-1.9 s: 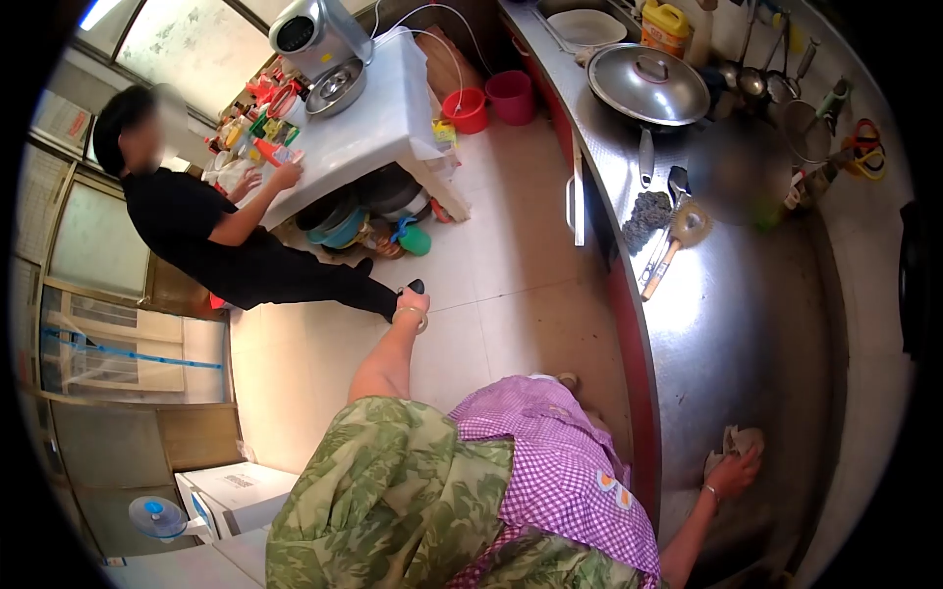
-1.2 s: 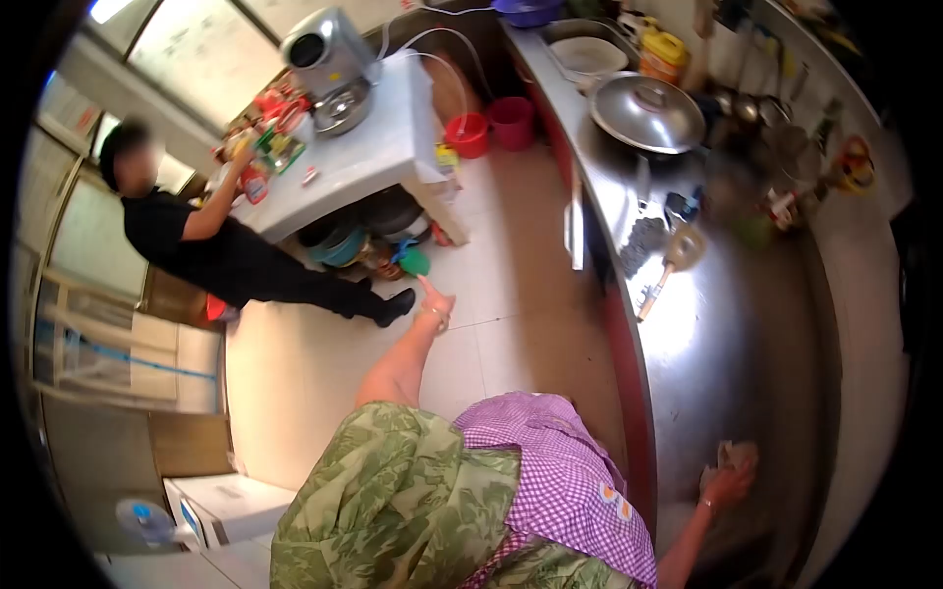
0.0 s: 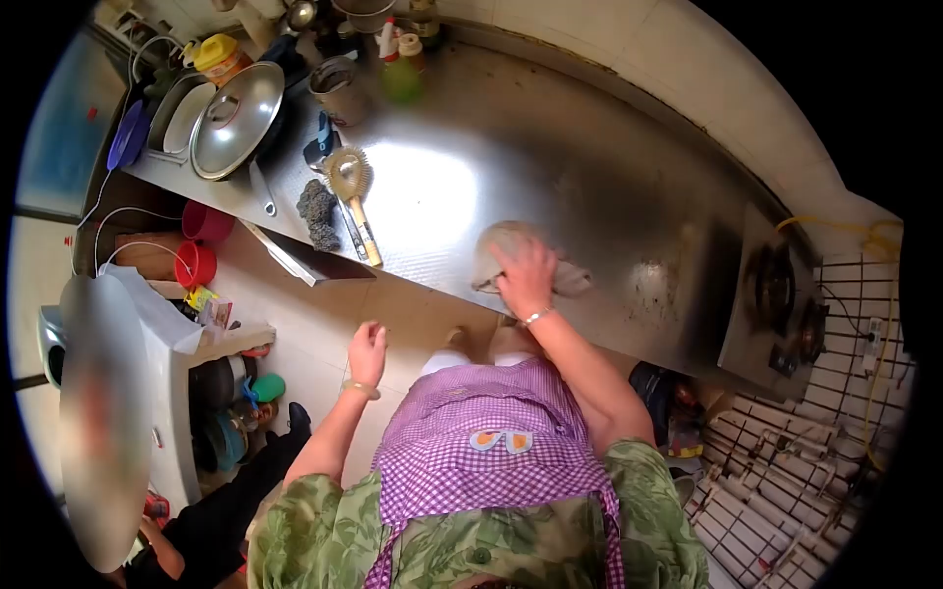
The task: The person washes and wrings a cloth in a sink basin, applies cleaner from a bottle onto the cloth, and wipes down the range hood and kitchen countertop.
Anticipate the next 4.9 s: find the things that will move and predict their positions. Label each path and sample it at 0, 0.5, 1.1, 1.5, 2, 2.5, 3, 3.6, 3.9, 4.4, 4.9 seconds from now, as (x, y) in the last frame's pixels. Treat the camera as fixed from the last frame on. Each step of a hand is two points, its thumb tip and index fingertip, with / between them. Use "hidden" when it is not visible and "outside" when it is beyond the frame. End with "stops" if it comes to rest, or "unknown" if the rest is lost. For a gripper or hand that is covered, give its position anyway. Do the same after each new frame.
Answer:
gray-beige cleaning cloth: (517, 255) (480, 250) (472, 142) (493, 77) (543, 107) (686, 204) (696, 261) (686, 320) (685, 319) (687, 217) (705, 276)
left hand: (372, 343)/(365, 337) (377, 249)/(359, 243) (416, 181)/(402, 165) (418, 187)/(406, 164) stops
right hand: (526, 273)/(519, 247) (466, 260)/(444, 244) (471, 137)/(457, 122) (500, 60)/(493, 52) (547, 92)/(545, 83) (697, 204)/(704, 192) (705, 274)/(715, 258) (689, 337)/(704, 323) (685, 326)/(705, 317) (680, 221)/(686, 209) (710, 280)/(723, 271)

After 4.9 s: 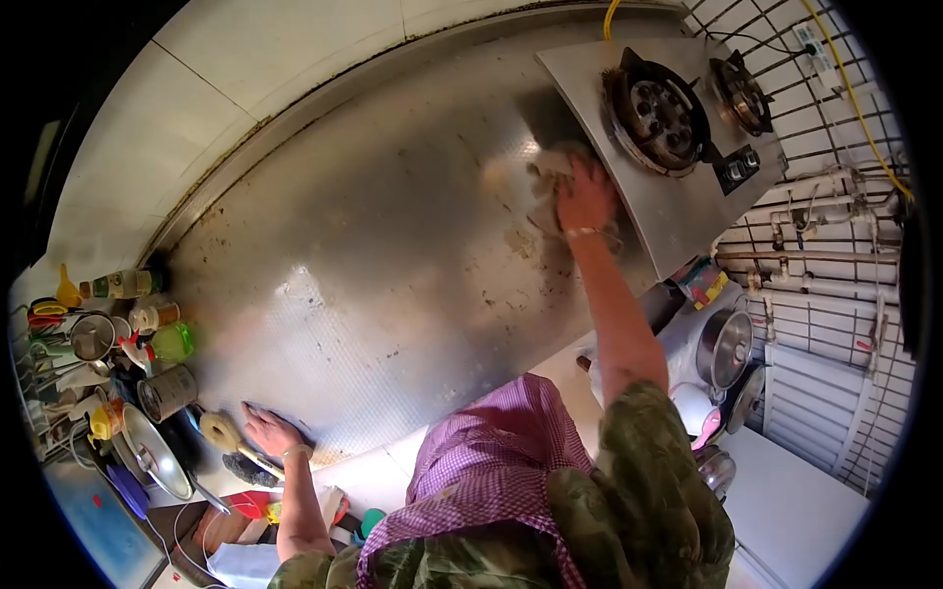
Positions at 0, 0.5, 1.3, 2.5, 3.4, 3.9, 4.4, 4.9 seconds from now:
gray-beige cleaning cloth: (557, 190) (594, 275) (558, 286) (395, 133) outside outside outside (136, 141)
right hand: (567, 187)/(573, 161) (593, 280)/(602, 252) (565, 303)/(563, 272) (403, 111)/(395, 90) outside outside outside (120, 153)/(92, 157)

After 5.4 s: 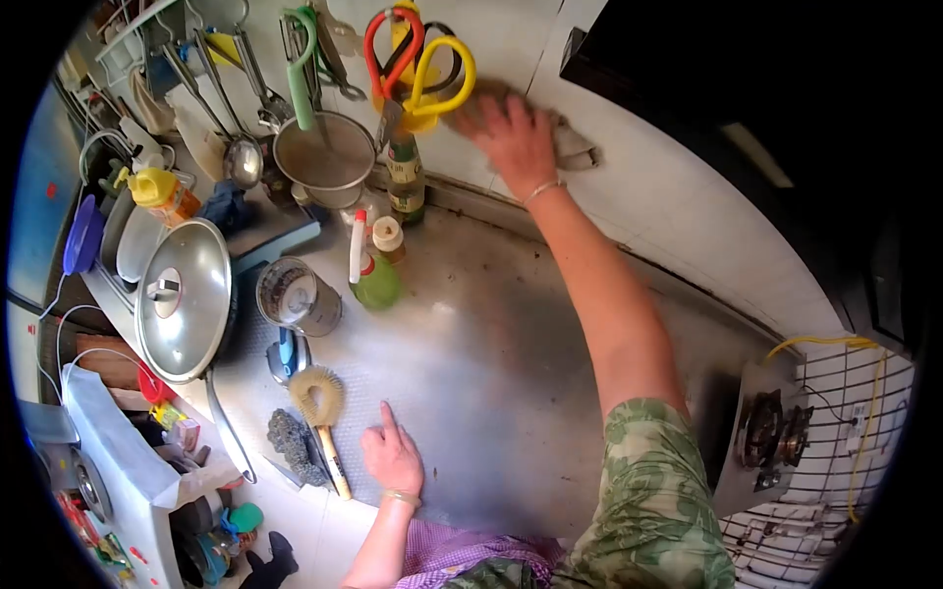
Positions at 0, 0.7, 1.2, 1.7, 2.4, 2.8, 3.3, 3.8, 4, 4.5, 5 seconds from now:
gray-beige cleaning cloth: (516, 125) (541, 207) (621, 282) (504, 253) (616, 312) (469, 250) (702, 346) (707, 341) (711, 359) (663, 424) (516, 472)
left hand: (402, 434)/(383, 408) (402, 433)/(384, 405) (405, 433)/(389, 406) (407, 434)/(393, 406) (403, 432)/(391, 404) (403, 433)/(388, 405) (408, 434)/(395, 406) (414, 430)/(398, 405) (417, 431)/(405, 407) (414, 433)/(402, 408) (419, 451)/(407, 430)
right hand: (497, 133)/(463, 112) (534, 231)/(525, 204) (628, 293)/(628, 271) (507, 260)/(511, 246) (622, 297)/(628, 283) (466, 243)/(456, 232) (715, 347)/(722, 330) (723, 348)/(734, 334) (729, 363)/(738, 353) (681, 437)/(688, 423) (527, 486)/(529, 464)

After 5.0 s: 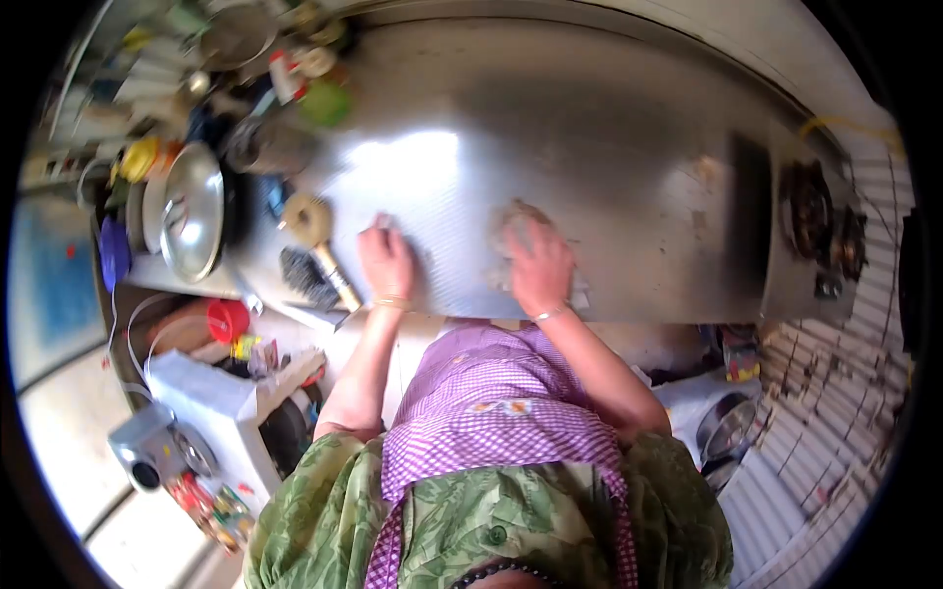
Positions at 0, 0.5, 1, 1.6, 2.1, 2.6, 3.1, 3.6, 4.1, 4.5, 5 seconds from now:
gray-beige cleaning cloth: (523, 247) (521, 192) (503, 197) stops
steel wool scourer: (306, 275) (294, 270) (536, 262) (637, 260) (684, 259) (699, 193) (713, 169) (718, 170) (722, 172) (726, 173) (682, 260)
left hand: (397, 232)/(381, 215) (308, 287)/(286, 283) (545, 287)/(534, 246) (459, 209)/(452, 211) stops
right hand: (526, 253)/(518, 225) (468, 212)/(461, 182) (536, 231)/(550, 197) (693, 207)/(697, 205) (687, 265)/(689, 262) (705, 176)/(705, 175) (716, 159)/(718, 163) (671, 104)/(671, 108) (650, 103)/(649, 104) (725, 164)/(732, 168) (679, 265)/(684, 264)

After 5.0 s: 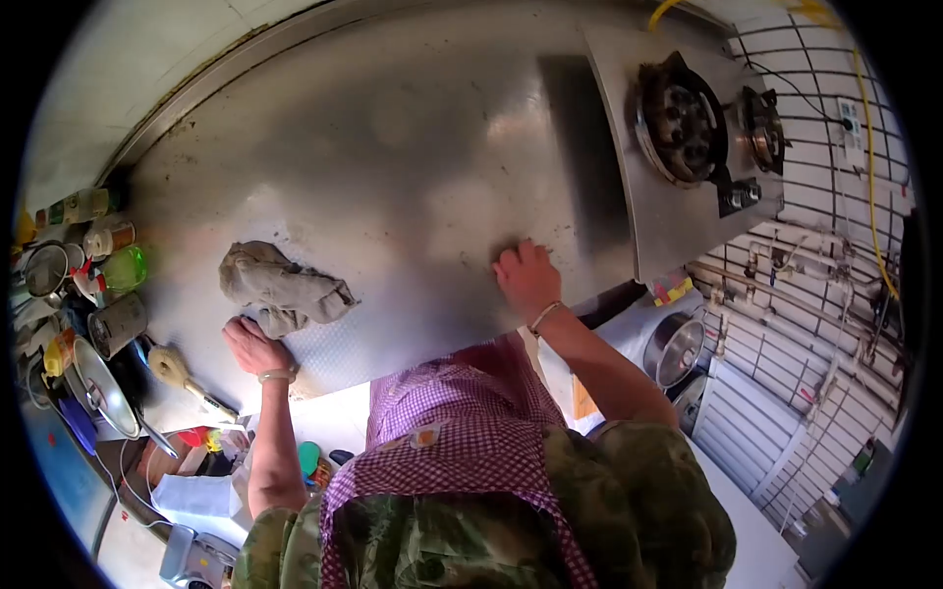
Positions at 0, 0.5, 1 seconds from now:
steel wool scourer: (508, 253) (595, 225) (588, 221)
right hand: (503, 263)/(511, 257) (605, 199)/(614, 199) (589, 203)/(597, 208)

